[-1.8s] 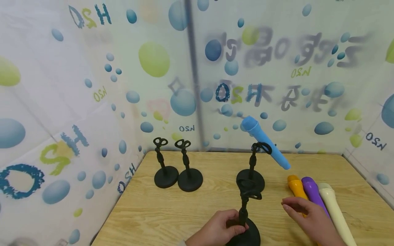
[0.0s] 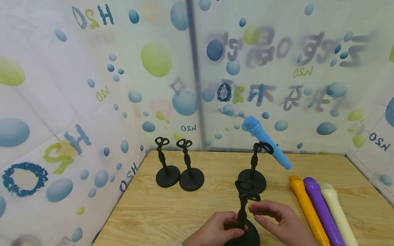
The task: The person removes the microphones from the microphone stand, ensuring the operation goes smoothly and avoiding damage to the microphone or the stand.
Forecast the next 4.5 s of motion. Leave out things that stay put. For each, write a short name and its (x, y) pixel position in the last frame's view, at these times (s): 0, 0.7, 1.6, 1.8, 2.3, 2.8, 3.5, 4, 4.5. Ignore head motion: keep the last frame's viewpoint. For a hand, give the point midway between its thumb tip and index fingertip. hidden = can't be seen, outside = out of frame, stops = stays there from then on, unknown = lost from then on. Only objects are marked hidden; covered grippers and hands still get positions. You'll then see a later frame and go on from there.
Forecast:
right hand: (249, 210) (239, 214) (238, 214) (237, 214) (236, 216) (236, 215) stops

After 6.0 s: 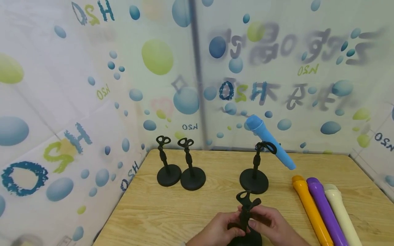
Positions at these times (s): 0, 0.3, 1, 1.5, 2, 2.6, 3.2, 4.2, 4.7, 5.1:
black microphone stand: (244, 218) (244, 217) (230, 214) (216, 210) (202, 207) (185, 202) (169, 193) (156, 183) stops
left hand: (245, 228) (244, 230) (230, 225) (217, 221) (205, 218) (189, 212) (172, 202) (159, 191) (155, 190) (153, 197)
right hand: (242, 212) (248, 214) (247, 211) (236, 208) (226, 206) (217, 204) (216, 203) (227, 203) (233, 204) (237, 204)

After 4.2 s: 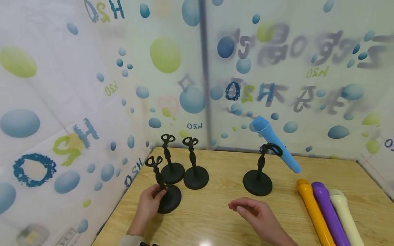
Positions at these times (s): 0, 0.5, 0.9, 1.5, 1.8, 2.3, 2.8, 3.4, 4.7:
left hand: (162, 189) (158, 188) (156, 195) (167, 196) (173, 196) (188, 195) (205, 195) (228, 190) (256, 175)
right hand: (231, 203) (236, 205) (241, 205) (249, 205) (254, 205) (263, 207) (270, 209) (276, 212) (282, 219)

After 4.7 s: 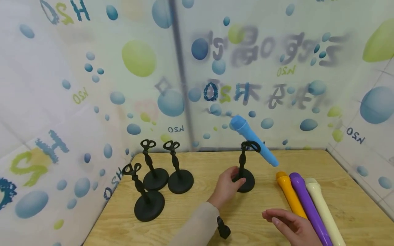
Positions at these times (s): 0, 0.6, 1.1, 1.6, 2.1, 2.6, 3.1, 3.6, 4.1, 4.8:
black microphone stand: (242, 161) (242, 161) (240, 166) (237, 170) (234, 175) (231, 181) (229, 186) (229, 189) (228, 194) (228, 198)
blue microphone: (253, 139) (253, 139) (251, 143) (248, 146) (244, 150) (240, 155) (237, 159) (236, 162) (236, 165) (235, 170)
left hand: (239, 173) (242, 169) (239, 173) (237, 177) (234, 183) (231, 190) (229, 195) (228, 198) (229, 202) (228, 207)
right hand: (265, 213) (266, 213) (267, 215) (266, 214) (260, 213) (256, 208) (257, 201) (261, 193) (266, 184) (258, 182)

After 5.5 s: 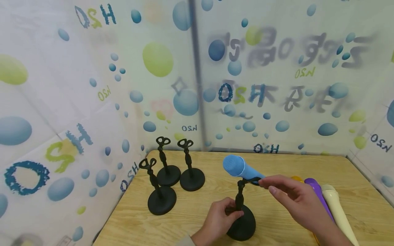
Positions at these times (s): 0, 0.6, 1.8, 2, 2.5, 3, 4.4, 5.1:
blue microphone: (248, 172) (248, 172) (248, 172) (248, 172) (248, 172) (255, 176) (254, 175) (250, 171)
right hand: (264, 185) (263, 180) (253, 169) (251, 169) (249, 168) (250, 170) (243, 171) (241, 168)

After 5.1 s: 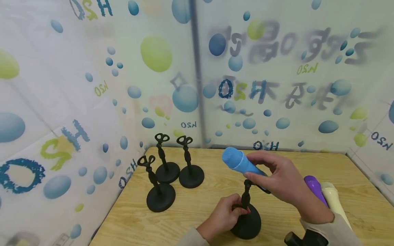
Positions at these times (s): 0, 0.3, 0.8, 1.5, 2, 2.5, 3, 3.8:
blue microphone: (251, 169) (249, 168) (247, 166) (243, 163) (241, 162) (238, 160) (234, 158) (231, 155)
right hand: (242, 167) (240, 166) (237, 163) (233, 161) (231, 158) (229, 157) (225, 154) (220, 151)

